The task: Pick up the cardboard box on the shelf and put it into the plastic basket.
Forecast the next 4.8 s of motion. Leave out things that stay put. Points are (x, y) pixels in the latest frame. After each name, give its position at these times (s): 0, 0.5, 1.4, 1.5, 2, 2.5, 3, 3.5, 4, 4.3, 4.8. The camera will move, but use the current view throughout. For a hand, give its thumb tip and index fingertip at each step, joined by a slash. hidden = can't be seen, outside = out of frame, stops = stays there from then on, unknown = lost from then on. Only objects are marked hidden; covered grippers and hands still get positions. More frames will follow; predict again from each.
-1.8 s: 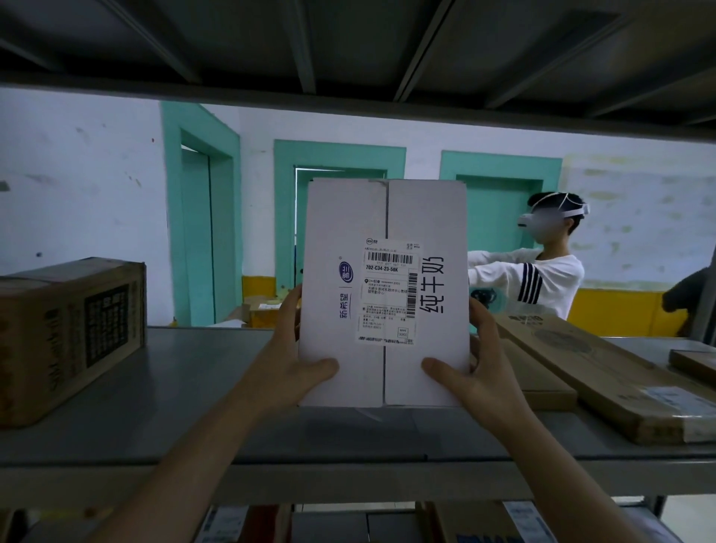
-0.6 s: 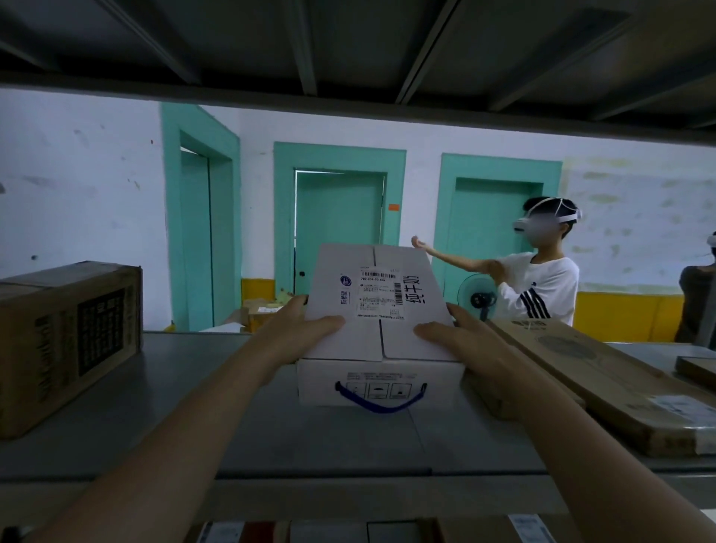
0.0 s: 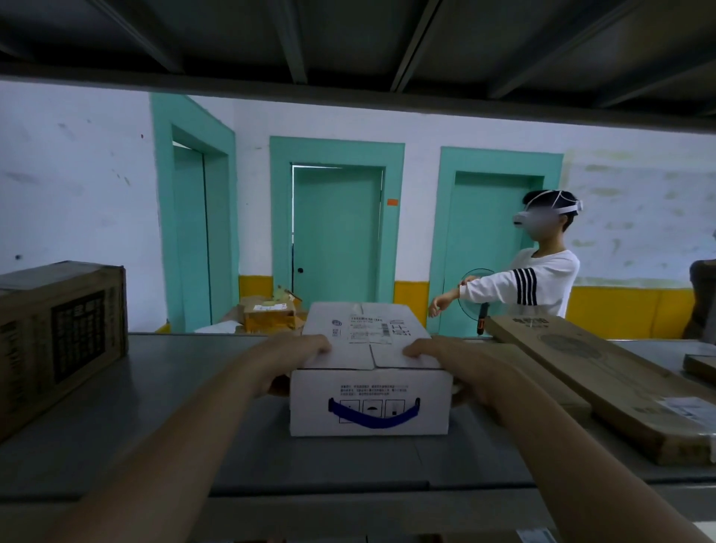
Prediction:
small brown cardboard box with label: (543, 381) (543, 381) (543, 381) (543, 381) (549, 384) (561, 359) (600, 382) (599, 358) (618, 325) (629, 324) (653, 325)
left hand: (332, 345)/(323, 352) (326, 309)/(303, 305) (528, 362)/(501, 354) (524, 372)/(494, 356) (514, 392)/(504, 391) (536, 343)/(505, 332) (615, 363)/(594, 344) (558, 367)/(537, 362) (557, 342)/(546, 301) (561, 348)/(526, 291) (574, 358)/(543, 287)
right hand: (406, 349)/(414, 354) (426, 324)/(444, 327) (544, 368)/(549, 338) (540, 377)/(546, 348) (536, 389)/(536, 375) (544, 340)/(531, 360) (553, 333)/(545, 350) (580, 331)/(570, 327) (603, 322)/(589, 304) (609, 338)/(613, 300) (629, 354)/(627, 294)

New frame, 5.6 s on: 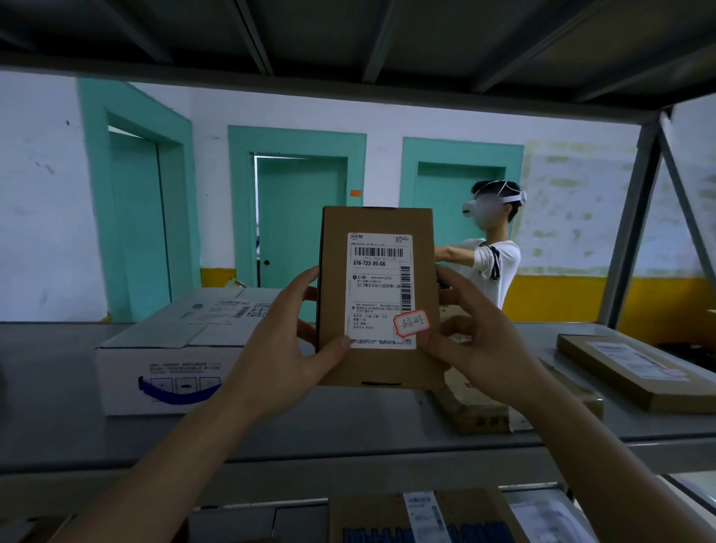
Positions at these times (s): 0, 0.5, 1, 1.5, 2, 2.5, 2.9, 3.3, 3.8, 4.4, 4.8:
small brown cardboard box with label: (379, 297) (395, 300) (497, 328) outside hidden hidden outside outside outside outside outside
left hand: (352, 340)/(325, 262) (365, 339)/(341, 263) (447, 353)/(437, 279) (652, 460)/(674, 379) outside outside outside outside outside outside outside
right hand: (416, 334)/(425, 266) (433, 334)/(443, 267) (539, 372)/(556, 291) outside unknown

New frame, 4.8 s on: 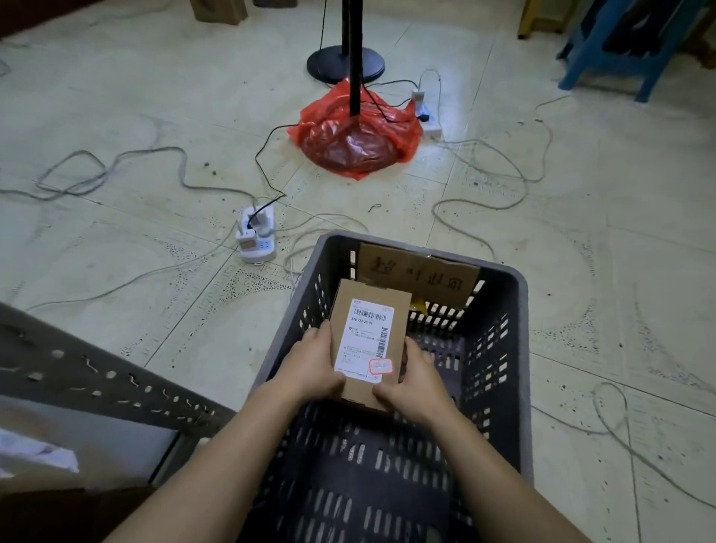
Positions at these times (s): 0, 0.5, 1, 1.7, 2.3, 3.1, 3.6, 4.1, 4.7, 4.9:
left hand: (351, 371)/(335, 328) (342, 369)/(329, 330) (337, 371)/(334, 345) (343, 361)/(336, 329) outside unknown
right hand: (374, 383)/(396, 334) (368, 387)/(381, 347) (363, 393)/(379, 345) (370, 382)/(382, 342) outside unknown

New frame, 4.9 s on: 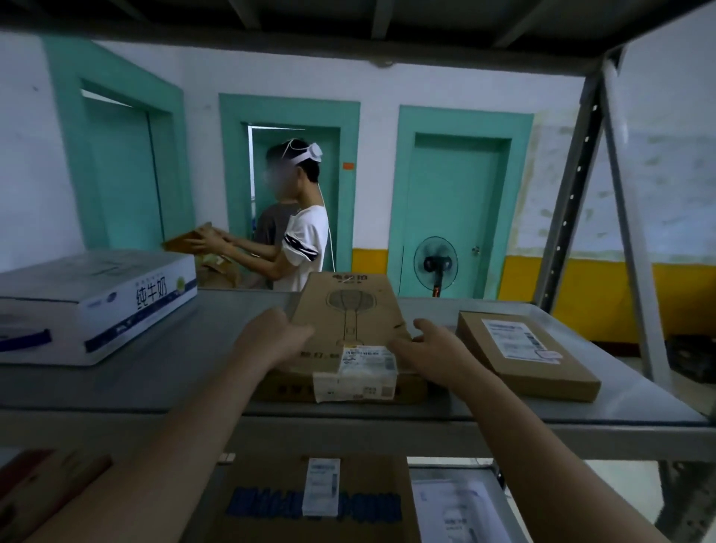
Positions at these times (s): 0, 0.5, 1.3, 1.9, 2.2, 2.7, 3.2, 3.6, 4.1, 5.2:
long cardboard box with mosquito swatter drawing: (347, 331) (354, 306) (379, 229) (373, 214) (372, 207) (374, 214) (368, 269) (354, 314) (348, 335) (335, 334)
left hand: (315, 326)/(302, 334) (311, 316)/(298, 297) (307, 305)/(292, 242) (288, 302)/(272, 233) (285, 299)/(271, 230) (292, 290)/(277, 231) (307, 293)/(299, 257) (306, 323)/(309, 316) (305, 340)/(299, 346) (505, 323)/(479, 297)
right hand: (387, 340)/(408, 318) (388, 342)/(401, 314) (439, 339)/(467, 264) (436, 337)/(470, 256) (436, 331)/(468, 249) (434, 325)/(464, 248) (416, 325)/(430, 273) (394, 346)/(397, 324) (386, 359)/(391, 348) (575, 326)/(597, 309)

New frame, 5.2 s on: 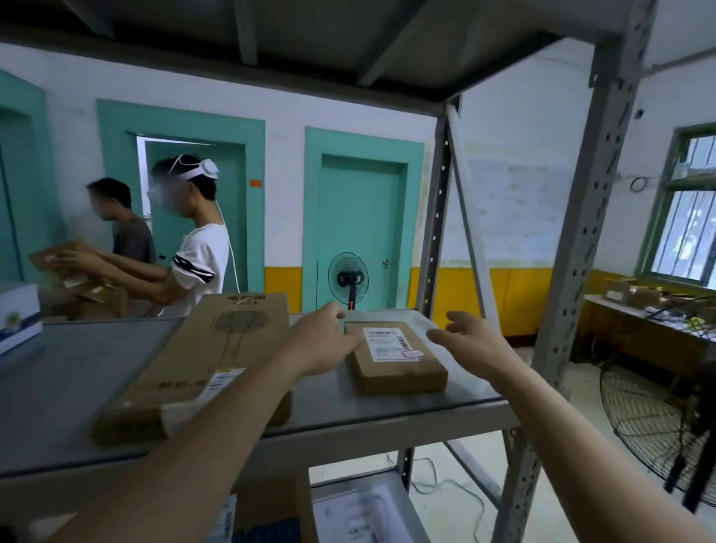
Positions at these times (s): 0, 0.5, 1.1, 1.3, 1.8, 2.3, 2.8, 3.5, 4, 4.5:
small brown cardboard box with label: (393, 354) (399, 353) (411, 326) (426, 315) (473, 318) (484, 322) (485, 315) (506, 325) (699, 460) outside
left hand: (365, 330)/(348, 308) (381, 353)/(367, 361) (396, 354)/(385, 314) (400, 364)/(390, 294) (447, 400)/(388, 280) (449, 410)/(391, 278) (447, 404)/(393, 274) (460, 403)/(420, 286) (610, 526)/(594, 390) outside
right hand: (424, 327)/(446, 310) (415, 352)/(423, 362) (426, 349)/(431, 316) (442, 355)/(448, 303) (491, 385)/(511, 297) (500, 398)/(523, 300) (500, 391)/(524, 294) (522, 403)/(556, 309) outside outside

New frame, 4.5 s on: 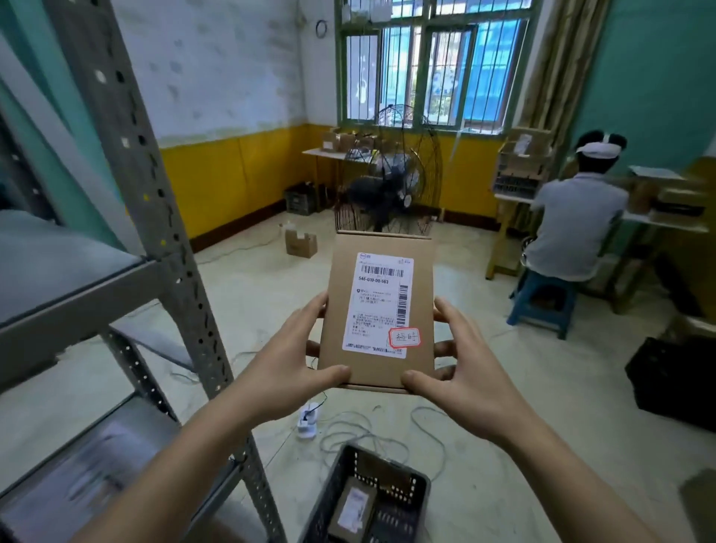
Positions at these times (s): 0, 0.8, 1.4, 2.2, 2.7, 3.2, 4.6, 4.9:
small brown cardboard box with label: (378, 311) (377, 405) (362, 486) (358, 507) (356, 510) (354, 508) outside outside
left hand: (351, 366)/(338, 286) (358, 436)/(355, 390) (347, 510)/(343, 472) (343, 525)/(341, 496) (341, 527)/(340, 499) (342, 524)/(338, 500) (265, 412)/(239, 383) (57, 528)/(5, 481)
right hand: (405, 376)/(425, 293) (380, 445)/(397, 402) (358, 519)/(379, 483) (348, 537)/(371, 504) (347, 540)/(370, 509) (351, 534)/(371, 509) (350, 395)/(362, 359) (261, 479)/(276, 377)

